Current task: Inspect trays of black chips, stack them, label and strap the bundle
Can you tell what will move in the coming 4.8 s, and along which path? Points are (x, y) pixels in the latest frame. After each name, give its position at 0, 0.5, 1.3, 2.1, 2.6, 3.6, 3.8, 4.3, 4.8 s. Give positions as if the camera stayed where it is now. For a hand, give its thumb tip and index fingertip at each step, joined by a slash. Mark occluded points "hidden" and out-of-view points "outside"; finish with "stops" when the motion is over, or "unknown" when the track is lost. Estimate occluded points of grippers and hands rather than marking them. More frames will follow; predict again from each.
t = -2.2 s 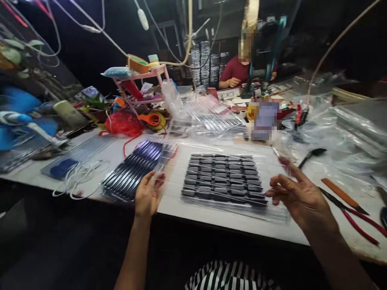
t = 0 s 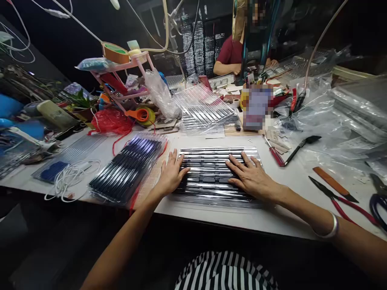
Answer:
clear tray of black chips: (215, 176) (215, 176) (215, 176) (215, 176) (224, 206) (214, 186) (215, 184) stops
clear ribbed plastic tray lid: (216, 175) (218, 174) (219, 173) (217, 173) (225, 204) (219, 186) (220, 183) (220, 180) (218, 179)
left hand: (189, 167)/(184, 154) (209, 175)/(207, 159) (201, 170)/(207, 159) (191, 174)/(192, 160) (167, 215)/(179, 200) (169, 162)/(171, 172) (176, 168)/(174, 171) (173, 178)/(175, 169) (171, 181)/(175, 171)
right hand: (228, 180)/(225, 162) (226, 179)/(222, 161) (204, 194)/(212, 167) (224, 169)/(222, 155) (288, 213)/(270, 193) (262, 157)/(264, 171) (258, 164)/(263, 166) (265, 179)/(270, 171) (262, 175)/(266, 167)

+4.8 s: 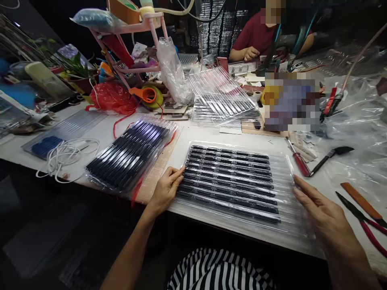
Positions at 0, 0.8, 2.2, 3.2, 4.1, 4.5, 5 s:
clear tray of black chips: (230, 183) (232, 182) (234, 184) (234, 184) (237, 185) (247, 223) (254, 218)
clear ribbed plastic tray lid: (236, 182) (322, 145) (280, 149) (237, 182) (239, 184) (249, 222) (255, 216)
left hand: (182, 177)/(187, 166) (182, 177)/(182, 165) (192, 162)/(191, 149) (211, 177)/(207, 157) (195, 178)/(195, 161) (172, 211)/(191, 196) (177, 191)/(183, 179)
right hand: (292, 186)/(292, 175) (368, 202)/(361, 185) (350, 203)/(351, 170) (266, 200)/(265, 171) (265, 182)/(263, 163) (331, 249)/(312, 221) (337, 237)/(324, 212)

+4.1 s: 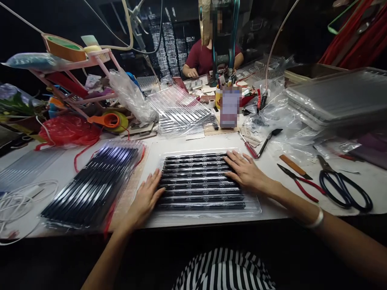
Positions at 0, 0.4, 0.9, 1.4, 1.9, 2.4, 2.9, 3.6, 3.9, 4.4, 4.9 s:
clear tray of black chips: (204, 183) (215, 213) (214, 205) (204, 184) (204, 184) (204, 184) (204, 184) (198, 188) (214, 205) (265, 224) outside
clear ribbed plastic tray lid: (207, 181) (216, 211) (215, 203) (206, 182) (204, 181) (204, 183) (205, 181) (199, 186) (213, 202) (261, 219) outside
left hand: (166, 188)/(165, 172) (147, 228)/(163, 206) (145, 205)/(151, 192) (157, 165)/(157, 177) (183, 176)/(179, 161) (189, 185)/(186, 167) (183, 181)/(180, 168) (171, 182)/(171, 168) (177, 179)/(178, 168) unknown
right hand: (225, 173)/(223, 158) (278, 210)/(260, 192) (273, 198)/(263, 182) (242, 158)/(248, 170) (223, 184)/(220, 166) (215, 190)/(214, 165) (216, 187)/(215, 170) (226, 183)/(225, 170) (271, 218)/(265, 202) (349, 274)/(325, 262) outside

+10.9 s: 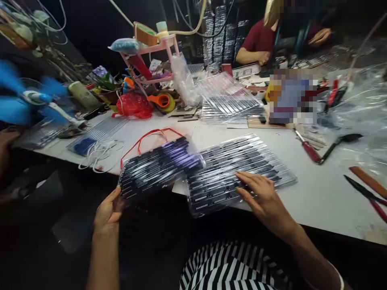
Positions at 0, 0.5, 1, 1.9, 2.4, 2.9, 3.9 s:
stack of filled chip trays: (158, 169) (142, 162) stops
clear tray of black chips: (236, 171) (231, 171) (242, 173) (239, 170) (240, 170) (239, 166) (241, 195)
clear ribbed plastic tray lid: (238, 168) (232, 169) (240, 173) (175, 160) (142, 154) stops
left hand: (123, 189)/(125, 185) (143, 191)/(142, 184) (199, 169)/(197, 159) unknown
right hand: (239, 189)/(234, 175) (276, 184)/(274, 166) (284, 182)/(284, 165) (307, 170)/(301, 157) (300, 176)/(294, 165) (304, 174)/(297, 163) (325, 213)/(317, 199)

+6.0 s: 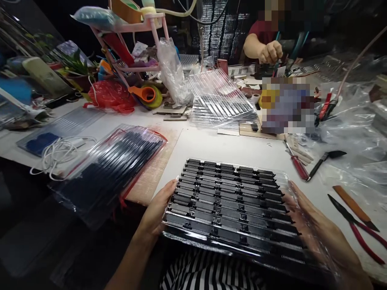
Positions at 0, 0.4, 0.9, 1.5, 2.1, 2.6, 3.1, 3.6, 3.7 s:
clear tray of black chips: (233, 209) (228, 209) (226, 208) (230, 208) (227, 202) (225, 197) (228, 196) (226, 194) (227, 193)
left hand: (181, 183)/(186, 177) (183, 181)/(187, 175) (169, 191)/(170, 176) (170, 185)/(175, 172) (169, 186)/(175, 174) (170, 189)/(168, 175) (170, 190)/(165, 176) (175, 189)/(173, 174) (175, 188)/(173, 174)
right hand: (298, 196)/(292, 184) (301, 196)/(295, 184) (301, 196)/(295, 179) (297, 203)/(291, 187) (297, 195)/(274, 184) (295, 192)/(278, 179) stops

